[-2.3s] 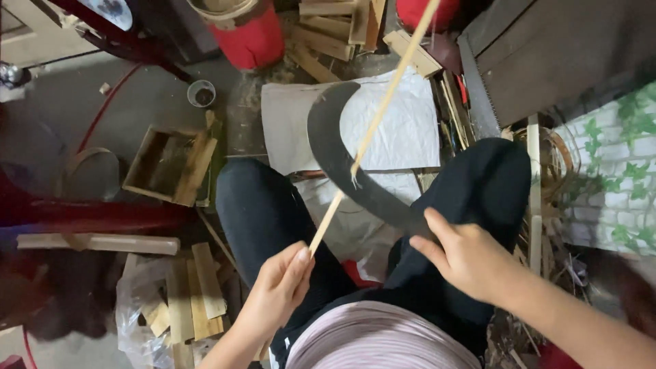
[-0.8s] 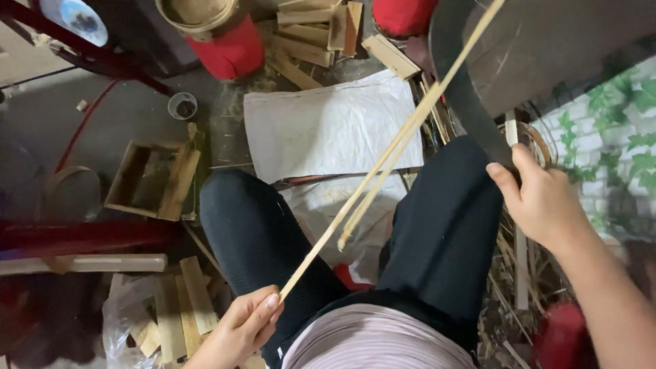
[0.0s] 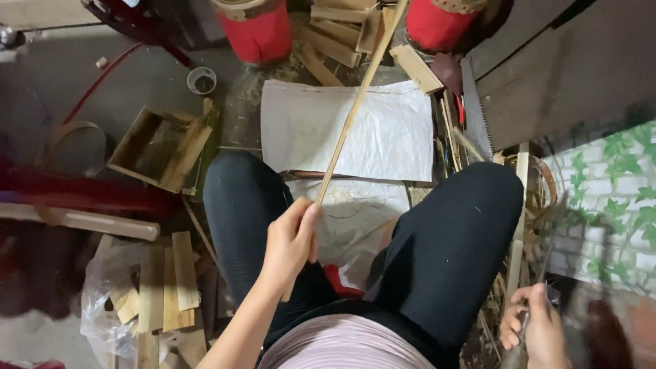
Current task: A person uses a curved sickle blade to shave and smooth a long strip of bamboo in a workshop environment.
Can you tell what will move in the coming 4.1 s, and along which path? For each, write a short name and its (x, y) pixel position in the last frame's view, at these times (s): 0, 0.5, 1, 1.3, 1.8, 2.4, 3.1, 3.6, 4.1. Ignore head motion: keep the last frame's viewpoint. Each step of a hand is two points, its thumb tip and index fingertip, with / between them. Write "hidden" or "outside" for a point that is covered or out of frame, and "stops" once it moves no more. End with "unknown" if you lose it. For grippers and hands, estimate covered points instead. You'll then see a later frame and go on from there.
long thin bamboo strip: (343, 138) (304, 124) (304, 123) (351, 136) (396, 143) (378, 130) (354, 164) (299, 185) (281, 182)
curved sickle with wooden handle: (535, 302) (363, 238) (354, 245) (362, 264) (362, 264) (362, 264) (362, 264) (362, 264) (351, 257)
left hand: (315, 207)/(321, 224) (308, 155)/(322, 155) (306, 186)/(313, 197) (321, 232)/(319, 244) (330, 249)/(328, 267) (317, 220)/(329, 217) (289, 229)/(306, 209) (289, 204)/(298, 196) (287, 169)/(283, 163)
right hand: (541, 284)/(513, 300) (356, 245)/(368, 250) (338, 227)/(347, 214) (355, 160)/(369, 116) (364, 164)/(379, 122) (423, 130)/(414, 114) (343, 171)/(340, 166) (330, 184)/(330, 178) (350, 255)/(352, 240)

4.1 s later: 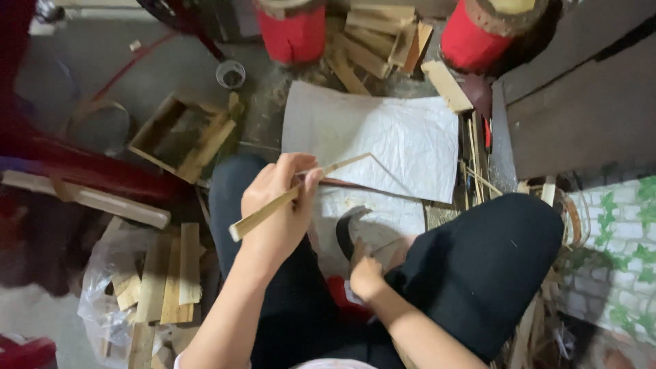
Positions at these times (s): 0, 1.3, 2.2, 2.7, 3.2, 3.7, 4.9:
long thin bamboo strip: (308, 182) (316, 68) (351, 56) (341, 60) (400, 61) (394, 44) (306, 106)
curved sickle with wooden handle: (361, 269) (383, 182) (399, 168) (407, 167) (411, 174) (418, 167) (407, 179)
left hand: (316, 169)/(312, 162) (318, 66)/(332, 42) (353, 54)/(352, 18) (344, 51)/(359, 36) (410, 63)/(403, 69) (402, 49)/(403, 62) (255, 109)/(274, 98)
right hand: (359, 266)/(362, 251) (372, 187)/(368, 165) (382, 176)/(380, 158) (389, 174)/(395, 156) (394, 178)/(387, 159) (399, 177)/(394, 161) (393, 174)/(383, 203)

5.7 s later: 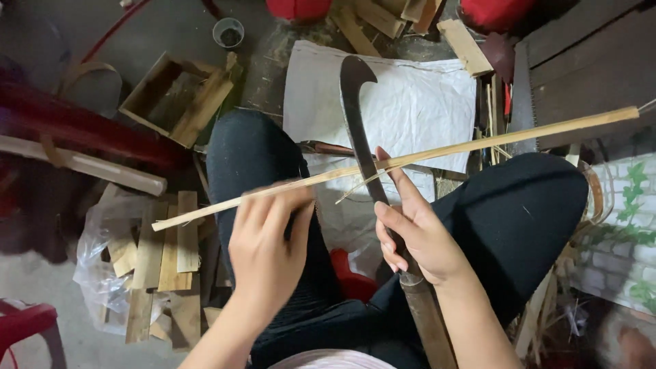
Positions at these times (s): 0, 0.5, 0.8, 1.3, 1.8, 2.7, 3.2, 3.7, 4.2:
long thin bamboo strip: (395, 163) (390, 169) (340, 204) (382, 179) (397, 182) (328, 193) (376, 192) (348, 170) (400, 171)
curved sickle with wooden handle: (383, 210) (371, 236) (619, 310) (436, 255) (352, 264) (589, 279) (395, 240) (580, 270) (354, 272)
left hand: (306, 208)/(311, 199) (321, 199)/(329, 196) (279, 227)/(284, 226) (325, 209)/(325, 201) (305, 230)/(319, 231) (276, 228)/(278, 223) (299, 219)/(303, 215) (309, 209)/(323, 207) (319, 229)/(325, 246)
right hand: (374, 205)/(376, 151) (361, 245)/(385, 187) (638, 215)/(631, 243) (438, 285)/(465, 215) (343, 275)/(337, 275) (606, 260)/(571, 245) (425, 258)/(415, 259) (576, 275)/(519, 245) (350, 283)/(335, 277)

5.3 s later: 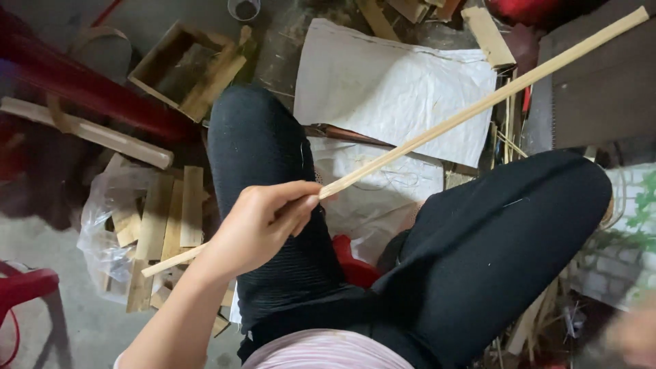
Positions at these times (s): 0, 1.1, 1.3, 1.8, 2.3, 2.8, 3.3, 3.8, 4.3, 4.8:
long thin bamboo strip: (395, 154) (390, 153) (382, 147) (302, 122) (203, 133) (389, 188) (395, 183) (405, 172) (388, 172) (423, 161)
curved sickle with wooden handle: hidden hidden (464, 236) (430, 238) (444, 237) (409, 240) (437, 224) (376, 241) (496, 216) (414, 225)
left hand: (312, 200)/(331, 195) (314, 197)/(324, 202) (336, 197)/(342, 183) (289, 161)/(300, 159) (173, 143)/(175, 144) (348, 182)/(353, 192) (313, 182)/(303, 186) (328, 188)/(310, 218) (312, 200)/(303, 225) (320, 186)/(313, 217)
right hand: (596, 288)/(620, 314) outside/(654, 295) (457, 255)/(427, 225) (426, 254)/(391, 223) (428, 239)/(408, 203) (413, 234)/(400, 186) (439, 216)/(441, 167) (374, 247)/(364, 252) (478, 219)/(461, 213) (405, 263)/(402, 260)

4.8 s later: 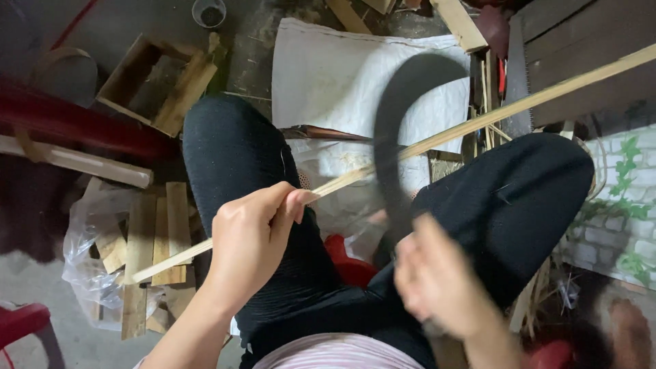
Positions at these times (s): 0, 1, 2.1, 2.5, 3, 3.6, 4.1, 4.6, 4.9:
long thin bamboo strip: (400, 157) (350, 159) (417, 180) (410, 166) (416, 178) (370, 171) (363, 187) (392, 148) (412, 157)
curved sickle with wooden handle: (400, 220) (636, 341) (394, 225) (367, 240) (360, 256) (436, 228) (495, 206) (472, 239) (382, 252)
left hand: (298, 193)/(294, 225) (269, 192)/(262, 229) (323, 210)/(325, 199) (322, 200)/(322, 219) (313, 217)/(321, 227) (301, 203)/(307, 224) (298, 209)/(309, 221) (324, 183)/(327, 176) (330, 193)/(339, 182)
right hand: (395, 260)/(391, 257) outside (396, 230)/(387, 185) (370, 250)/(364, 217) (362, 266)/(351, 269) (600, 256)/(603, 270) (503, 220)/(485, 204) (481, 260)/(443, 219) (384, 263)/(364, 259)

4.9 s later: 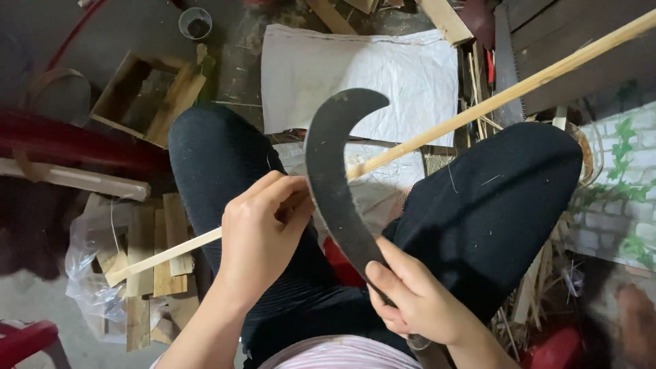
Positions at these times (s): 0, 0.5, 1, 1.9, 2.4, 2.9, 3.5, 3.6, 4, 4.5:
long thin bamboo strip: (384, 158) (235, 164) (277, 65) (393, 14) outside outside outside outside outside outside
curved sickle with wooden handle: (364, 254) (379, 230) (376, 222) (386, 218) (389, 217) (382, 145) (342, 107) (336, 105) (522, 81) (477, 215)
left hand: (307, 199)/(314, 187) (261, 159)/(261, 156) (306, 89)/(312, 87) (404, 57)/(419, 59) outside outside outside outside outside outside
right hand: (365, 265)/(348, 261) (361, 250)/(346, 220) (356, 233)/(370, 245) (382, 221)/(381, 200) (385, 223)/(381, 207) (376, 146)/(371, 168) (343, 113)/(330, 99) (339, 113)/(325, 98) (493, 98)/(486, 87) (480, 215)/(479, 212)

